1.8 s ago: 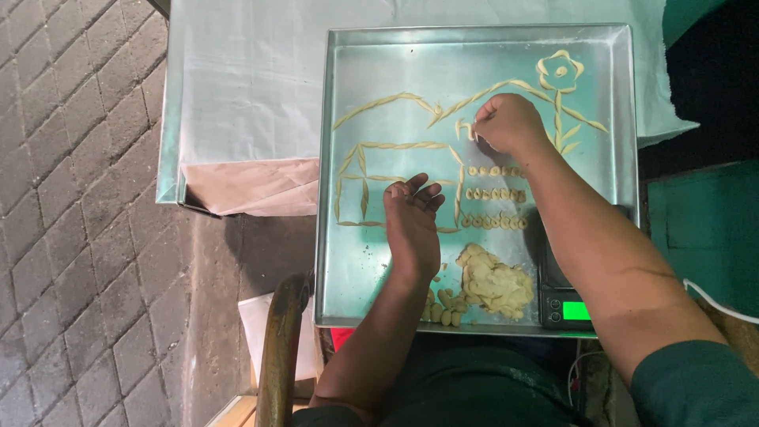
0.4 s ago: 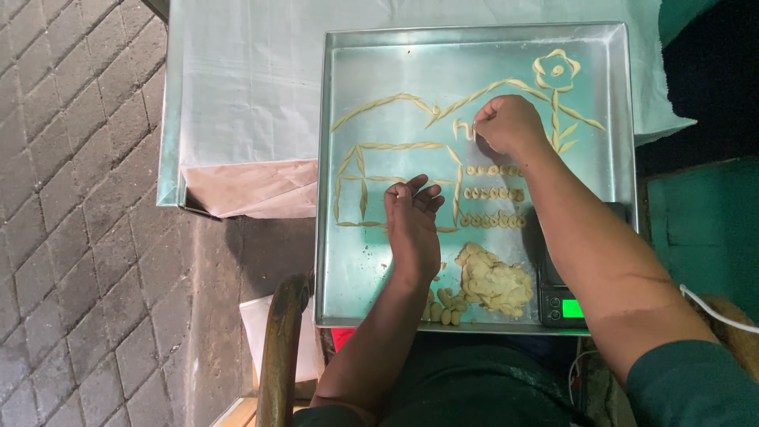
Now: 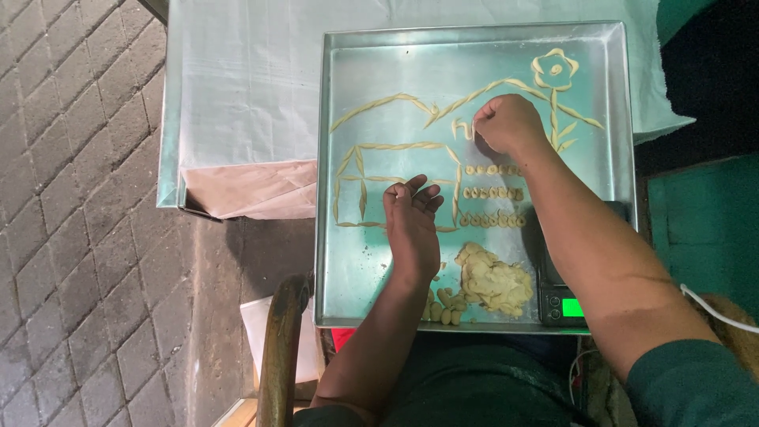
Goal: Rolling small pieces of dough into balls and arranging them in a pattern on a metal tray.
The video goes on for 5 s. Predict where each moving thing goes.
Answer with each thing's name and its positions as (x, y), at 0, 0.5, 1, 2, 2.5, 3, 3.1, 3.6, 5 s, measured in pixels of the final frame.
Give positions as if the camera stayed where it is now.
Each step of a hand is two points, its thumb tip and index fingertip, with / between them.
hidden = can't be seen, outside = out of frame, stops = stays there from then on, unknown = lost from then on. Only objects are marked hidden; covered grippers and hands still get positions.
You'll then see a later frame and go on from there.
small pale dough piece: hidden hidden hidden (490, 284) (504, 278) (518, 272) (521, 271) hidden hidden
left hand: (399, 192)/(405, 192) (398, 191)/(406, 190) (402, 196)/(408, 194) (461, 228)/(515, 205) (490, 258)/(505, 196) (474, 238)/(510, 191) (456, 239)/(519, 192) (469, 243)/(505, 182) (436, 245)/(502, 187)
right hand: (484, 123)/(478, 122) (484, 123)/(479, 122) (486, 123)/(483, 122) (493, 298)/(495, 279) (538, 335)/(557, 231) (553, 299)/(583, 206) (604, 273)/(608, 176) (496, 216)/(574, 168) (529, 205)/(564, 148)

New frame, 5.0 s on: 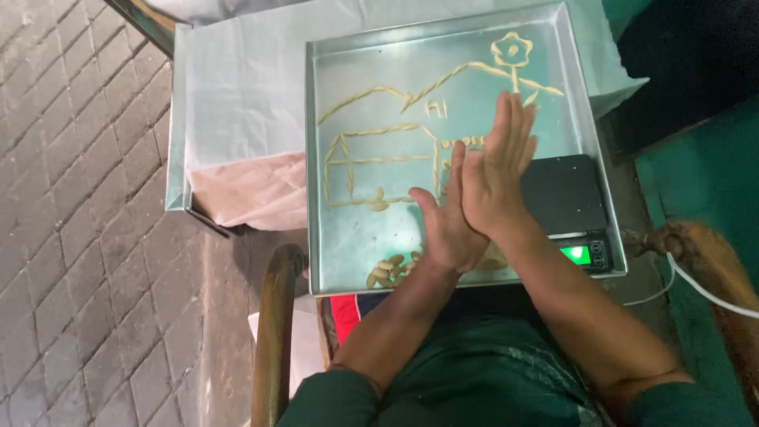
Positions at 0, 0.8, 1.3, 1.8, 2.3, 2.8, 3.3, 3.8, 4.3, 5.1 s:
small pale dough piece: hidden (501, 196) (496, 204) (500, 219) (500, 221) (496, 222) (489, 187) (448, 110) stops
left hand: (403, 196)/(459, 147) (492, 204)/(496, 188) (485, 201)/(491, 191) (486, 211)/(486, 192) (487, 209)/(496, 201) (482, 213)/(480, 202) (458, 181)/(461, 167) (421, 108)/(418, 99) (430, 112)/(431, 111) (433, 109)/(440, 109)
right hand: (476, 148)/(501, 102) (500, 202)/(505, 194) (505, 212)/(497, 202) (500, 222)/(500, 210) (494, 226)/(502, 206) (492, 228)/(497, 205) (488, 193)/(492, 172) (457, 113)/(453, 108) (455, 113)/(452, 115) (451, 116)/(455, 109)

